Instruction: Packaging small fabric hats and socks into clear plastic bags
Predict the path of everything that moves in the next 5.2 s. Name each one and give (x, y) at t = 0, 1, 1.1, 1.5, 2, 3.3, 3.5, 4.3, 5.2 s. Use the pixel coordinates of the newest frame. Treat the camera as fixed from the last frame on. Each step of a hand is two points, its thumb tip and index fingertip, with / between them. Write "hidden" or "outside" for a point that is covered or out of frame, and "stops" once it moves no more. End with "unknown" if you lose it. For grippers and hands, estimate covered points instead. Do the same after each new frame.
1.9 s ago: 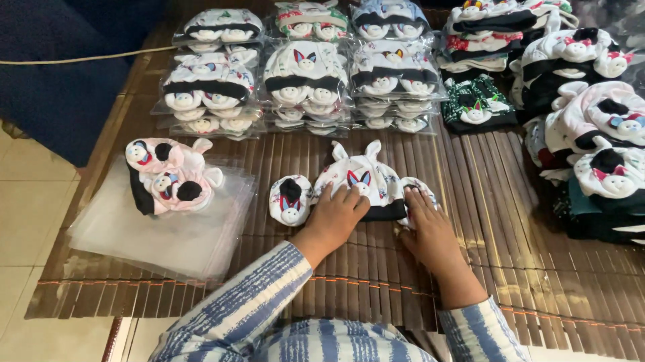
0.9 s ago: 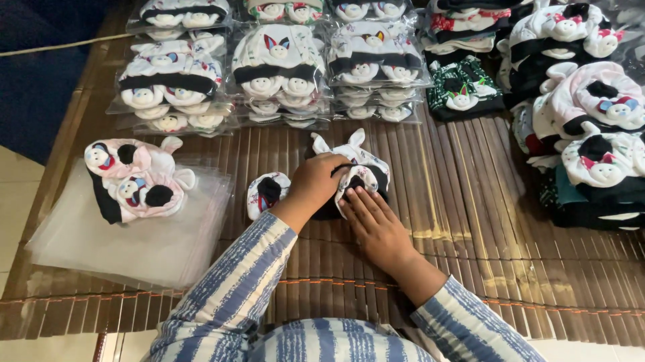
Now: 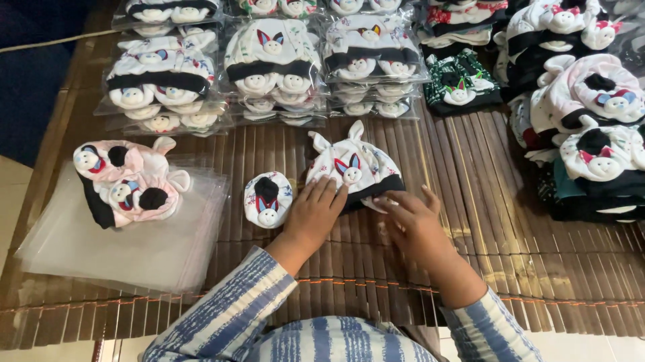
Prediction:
white bunny hat with black brim: (355, 173) (354, 175) (354, 175) (346, 171) (351, 167) (346, 170) (344, 166) (347, 166) (340, 174)
small white bunny sock: (268, 200) (271, 187) (278, 182) (388, 170) (333, 198) (325, 208) (327, 204) (335, 209) (321, 214)
left hand: (336, 194)/(346, 183) (344, 197)/(349, 184) (348, 194)/(351, 178) (334, 196)/(330, 190) (318, 178)/(316, 176) (304, 198)/(304, 186) (309, 201)/(309, 191) (335, 186)/(332, 152) (195, 239)/(179, 226)
right hand: (385, 219)/(379, 203) (275, 212)/(261, 189) (285, 198)/(283, 178) (382, 192)/(398, 167) (332, 223)/(318, 198) (389, 206)/(387, 188) (381, 188)/(385, 192) (343, 183)/(338, 156) (334, 186)/(333, 164)

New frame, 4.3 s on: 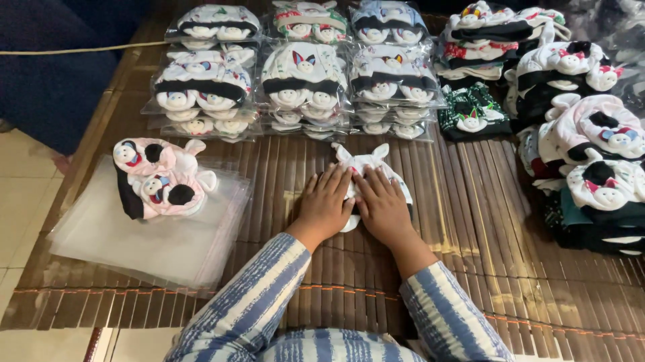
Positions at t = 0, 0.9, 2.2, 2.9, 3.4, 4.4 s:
white bunny hat with black brim: (363, 183) (355, 191) (355, 191) (355, 191) (355, 191) (374, 192)
small white bunny sock: hidden hidden (372, 230) hidden hidden (400, 227)
small white bunny sock: (350, 222) (336, 226) stops
clear plastic bag: hidden hidden (194, 250) (265, 233) (311, 229) (315, 220)
left hand: (350, 201)/(349, 169) (214, 242)/(201, 229) (209, 221)/(202, 211) (196, 221)/(184, 206) (283, 227)/(273, 202) (291, 227)/(277, 207)
right hand: (358, 198)/(355, 173) (350, 200)/(349, 180) (262, 229)/(253, 228) (329, 212)/(328, 217) (366, 234)/(359, 221) (400, 200)/(411, 195)

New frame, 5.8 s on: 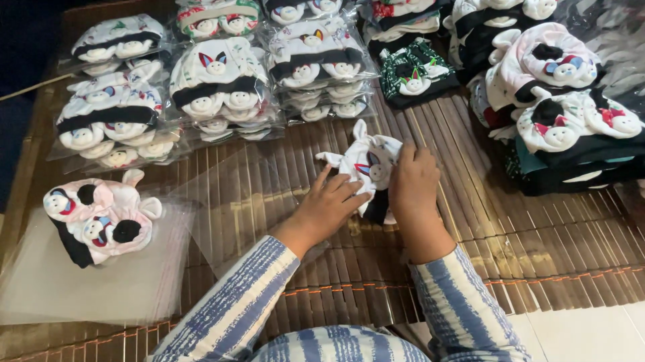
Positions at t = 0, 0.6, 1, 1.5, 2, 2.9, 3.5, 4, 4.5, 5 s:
white bunny hat with black brim: (373, 173) (363, 177) (367, 173) (369, 173) (369, 171) (370, 171) (375, 174) (346, 260) (359, 266) (352, 230)
clear plastic bag: (247, 209) (247, 209) (256, 228) (264, 223) (268, 204) (263, 204) (264, 200) (259, 207) (260, 206) (246, 215)
left hand: (360, 207)/(366, 195) (359, 196)/(358, 193) (346, 223)/(342, 214) (306, 292)/(297, 247) (301, 254)/(302, 235) (284, 243)/(296, 234) (287, 247)/(284, 223) (284, 221)/(289, 227) (287, 238)/(287, 222) (286, 253)/(289, 235)
right hand: (392, 171)/(409, 145) (360, 218)/(368, 185) (380, 209)/(379, 187) (385, 208)/(386, 186) (380, 204)/(390, 182) (382, 204)/(391, 182) (391, 203)/(401, 178) (383, 283)/(390, 251) (387, 275)/(386, 246) (368, 241)/(379, 229)

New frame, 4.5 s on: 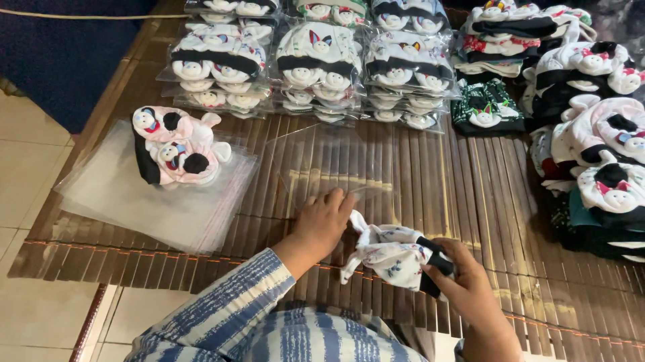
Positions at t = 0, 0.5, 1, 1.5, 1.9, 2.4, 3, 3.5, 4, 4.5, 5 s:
white bunny hat with black brim: (399, 258) (402, 224) (384, 226) (368, 213) (374, 223) (372, 208) (361, 180) (365, 187) (365, 184) (353, 162) (350, 160)
clear plastic bag: (331, 175) (322, 176) (321, 177) (331, 173) (332, 183) (351, 191) (348, 172) (356, 181) (353, 179) (345, 173) (350, 176)
left hand: (341, 212)/(349, 197) (343, 223)/(351, 207) (336, 207)/(347, 191) (363, 219)/(366, 196) (357, 219)/(351, 190) (381, 234)/(380, 205) (390, 233)/(389, 211) (383, 238)/(394, 211) (383, 234)/(392, 213) (384, 233)/(393, 214) (333, 209)/(330, 183)
right hand: (428, 271)/(433, 246) (421, 235)/(432, 228) (398, 247)/(417, 234) (380, 252)/(400, 233) (380, 265)/(396, 239) (382, 255)/(399, 230) (370, 211)/(392, 185) (380, 247)/(380, 242) (374, 241)/(376, 236) (337, 213)/(337, 182) (376, 264)/(382, 262)

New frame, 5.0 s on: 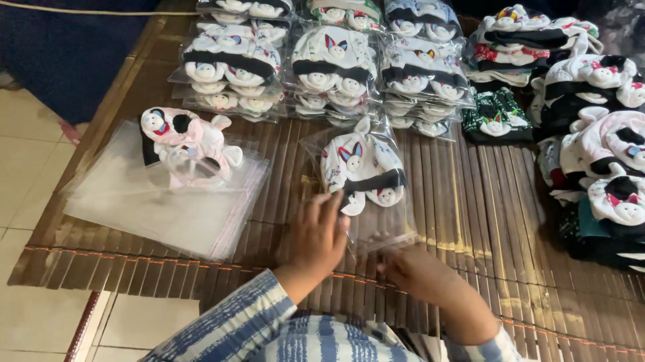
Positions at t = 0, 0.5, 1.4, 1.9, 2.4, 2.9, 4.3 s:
white bunny hat with black brim: (362, 167) (361, 164) (372, 173) (372, 169) (371, 166) (376, 177) (381, 167)
small white bunny sock: (386, 196) (385, 194) (385, 212) (383, 206) (382, 199) (390, 215) (388, 209)
clear plastic bag: (361, 183) (359, 182) (366, 193) (367, 189) (366, 184) (370, 204) (372, 196)
left hand: (344, 216)/(341, 189) (337, 196)/(319, 183) (331, 206)/(323, 177) (331, 197)/(329, 189) (330, 193)/(322, 182) (328, 196)/(315, 179) (380, 177)/(373, 144)
right hand: (384, 272)/(389, 270) (400, 176)/(405, 173) (400, 218)/(404, 203) (397, 212)/(401, 204) (397, 204)/(405, 196) (412, 224)/(416, 203) (377, 176)/(383, 150)

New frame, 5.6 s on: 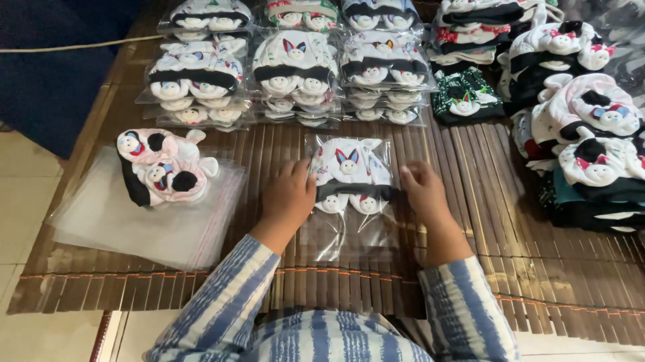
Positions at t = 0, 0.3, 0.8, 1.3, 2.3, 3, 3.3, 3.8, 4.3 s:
small white bunny sock: (367, 203) (367, 208) (369, 208) (369, 205) (370, 180) (363, 202) (362, 201) (363, 204) (361, 210)
small white bunny sock: (332, 202) (330, 206) (331, 206) (331, 205) (332, 180) (326, 199) (326, 198) (326, 201) (326, 206)
clear plastic bag: (351, 197) (348, 200) (351, 200) (350, 198) (350, 167) (344, 176) (344, 175) (344, 176) (344, 182)
left hand: (312, 179)/(309, 161) (298, 208)/(291, 190) (301, 211)/(299, 199) (300, 215)/(300, 214) (297, 180)/(299, 178) (298, 213)/(296, 189) (300, 200)/(298, 184) (296, 203)/(299, 186) (294, 201)/(293, 171)
right hand: (401, 171)/(406, 166) (396, 211)/(399, 208) (397, 218)/(399, 217) (399, 220)/(399, 216) (402, 190)/(404, 186) (390, 210)/(393, 206) (390, 210)/(393, 208) (391, 212)/(392, 210) (389, 217)/(395, 211)

